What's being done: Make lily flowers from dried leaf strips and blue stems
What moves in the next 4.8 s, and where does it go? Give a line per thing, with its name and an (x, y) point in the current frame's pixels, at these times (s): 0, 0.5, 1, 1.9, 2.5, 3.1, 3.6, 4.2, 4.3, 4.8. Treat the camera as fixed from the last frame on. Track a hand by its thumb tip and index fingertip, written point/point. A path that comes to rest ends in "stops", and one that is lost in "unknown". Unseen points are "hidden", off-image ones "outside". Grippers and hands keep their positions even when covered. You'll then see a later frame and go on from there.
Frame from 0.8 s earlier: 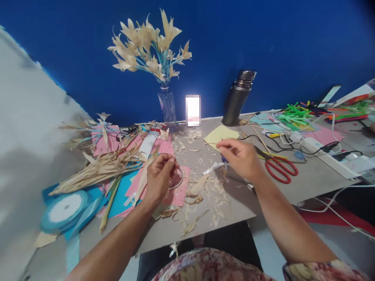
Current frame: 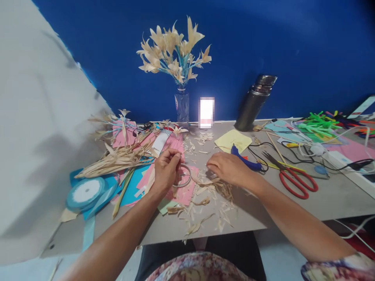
dried-leaf lily on thin wire stem: (178, 131) (181, 134) (185, 134) (180, 156) (204, 175) (187, 140) (201, 136) (203, 138) stops
left hand: (182, 154)/(180, 156) (181, 154)/(180, 158) (183, 156)/(182, 158) (189, 160)/(188, 162) (190, 168)/(195, 169) (197, 154)/(196, 155) (205, 155)/(204, 154) (152, 177)/(157, 179) (118, 181)/(124, 180) (105, 190)/(110, 191)
right hand: (209, 168)/(210, 175) (204, 155)/(203, 157) (201, 157)/(205, 160) (207, 160)/(204, 164) (206, 171)/(205, 174) (205, 163)/(204, 170) (204, 161)/(204, 164) (208, 162)/(209, 166) stops

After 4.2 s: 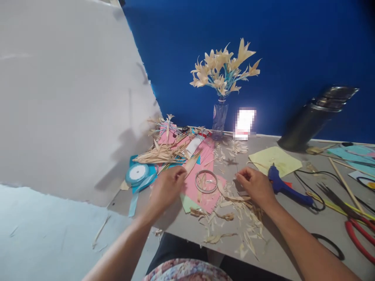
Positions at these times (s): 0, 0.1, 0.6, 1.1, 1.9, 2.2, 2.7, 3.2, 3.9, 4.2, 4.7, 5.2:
light blue ribbon piece: (133, 205) hidden hidden hidden (146, 197) (140, 204) (132, 209) (122, 194) (114, 190) (118, 192) (114, 195) (114, 201)
black-handled scissors: (324, 245) (324, 245) (324, 245) (324, 245) (311, 242) (278, 239) (205, 232) (142, 205) (140, 208) (138, 208) stops
left hand: (185, 174)/(188, 177) (160, 169)/(163, 170) (150, 173)/(153, 175) (154, 176)/(151, 182) (151, 186)/(147, 187) (145, 181)/(146, 187) (146, 187)/(145, 188) (138, 180)/(139, 174) (133, 176)/(139, 165) (136, 179)/(142, 166) (137, 180)/(149, 170) (137, 184)/(150, 174)
right hand: (238, 175)/(240, 180) (239, 175)/(240, 180) (238, 176)/(240, 181) (240, 177)/(241, 181) (316, 245)/(317, 244) unknown

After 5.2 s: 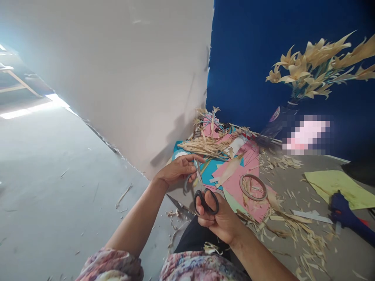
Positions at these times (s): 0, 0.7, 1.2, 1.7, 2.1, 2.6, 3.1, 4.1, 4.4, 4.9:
light blue ribbon piece: (188, 180) (192, 165) (192, 164) (192, 167) (213, 193) (285, 236) (276, 219) (314, 198) (303, 190) (289, 206)
black-handled scissors: (203, 194) (202, 187) (204, 182) (221, 180) (296, 221) outside outside outside stops
left hand: (199, 169)/(204, 162) (200, 168)/(194, 169) (200, 168)/(192, 168) (196, 169)/(194, 151) (224, 191)/(212, 170) (303, 235)/(284, 226) (292, 214)/(275, 210) (322, 208)/(307, 197) (318, 204)/(301, 197) (292, 194)/(289, 195)
right hand: (206, 191)/(198, 204) (206, 188)/(202, 201) (209, 177)/(203, 194) (221, 183)/(213, 191) (289, 230)/(290, 222) outside outside (312, 206)/(304, 201) (292, 212)/(298, 195) (302, 222)/(303, 203)

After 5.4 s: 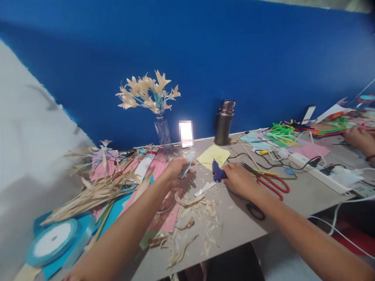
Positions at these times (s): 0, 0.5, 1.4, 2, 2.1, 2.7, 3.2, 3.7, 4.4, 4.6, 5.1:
light blue ribbon piece: (187, 165) (198, 161) (198, 160) (200, 158) (200, 158) (200, 159) (200, 158) (199, 160) (199, 161) (197, 163) (211, 172)
blue hot glue gun: (219, 173) (222, 171) (225, 173) (227, 170) (224, 170) (226, 168) (227, 168) (224, 170) (221, 170) (221, 173) (222, 176)
left hand: (191, 163)/(194, 164) (203, 161)/(201, 161) (198, 163)/(196, 166) (198, 163)/(202, 162) (198, 163)/(203, 162) (197, 163)/(200, 162) (197, 164)/(198, 165) (198, 165)/(199, 166) (203, 161)/(201, 164) (205, 160)/(201, 163) (212, 163)/(207, 166)
right hand: (226, 180)/(225, 174) (228, 174)/(227, 170) (224, 181)/(215, 179) (226, 178)/(218, 180) (225, 178)/(218, 181) (225, 177)/(219, 181) (225, 176)/(220, 180) (224, 175)/(220, 181) (220, 176)/(226, 178) (224, 182)/(226, 178) (208, 167)/(210, 166)

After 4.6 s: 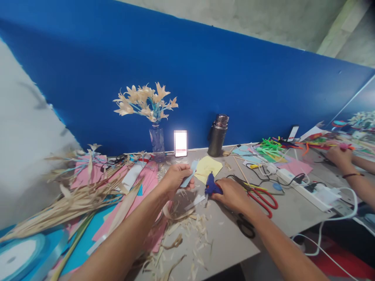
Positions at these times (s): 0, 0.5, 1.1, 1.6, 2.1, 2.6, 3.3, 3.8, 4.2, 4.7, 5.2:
dried-leaf lily on thin wire stem: hidden (175, 170) (177, 170) (160, 167) (161, 169) (164, 169) (160, 173) (159, 174) (159, 175) stops
light blue ribbon piece: (189, 175) (202, 184) (156, 185) (159, 192) (162, 194) (163, 193) (163, 197) (162, 198) (160, 188) stops
left hand: (197, 172)/(193, 175) (204, 176)/(199, 178) (164, 180)/(158, 183) (163, 186)/(162, 183) (166, 187)/(165, 184) (163, 189)/(162, 190) (163, 191)/(165, 190) (162, 193)/(165, 192) (164, 190)/(162, 193) (166, 190)/(165, 190) (166, 190)/(163, 194)
right hand: (214, 195)/(217, 191) (200, 179)/(202, 178) (175, 186)/(176, 189) (164, 187)/(167, 190) (166, 187)/(169, 192) (167, 191)/(169, 195) (167, 193)/(168, 197) stops

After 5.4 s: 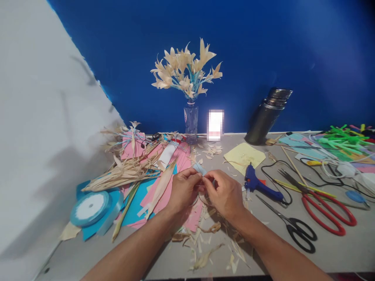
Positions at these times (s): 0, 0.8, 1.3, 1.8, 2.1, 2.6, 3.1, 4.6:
light blue ribbon piece: (199, 169) (199, 171) (199, 170) (198, 173) (198, 172) (198, 171) (198, 171) (199, 182)
left hand: (206, 175)/(203, 178) (195, 168)/(198, 172) (195, 168)/(192, 171) (194, 168)/(191, 170) (195, 168)/(191, 171) (195, 167)/(191, 170) (195, 166)/(191, 165) (200, 167)/(196, 171)

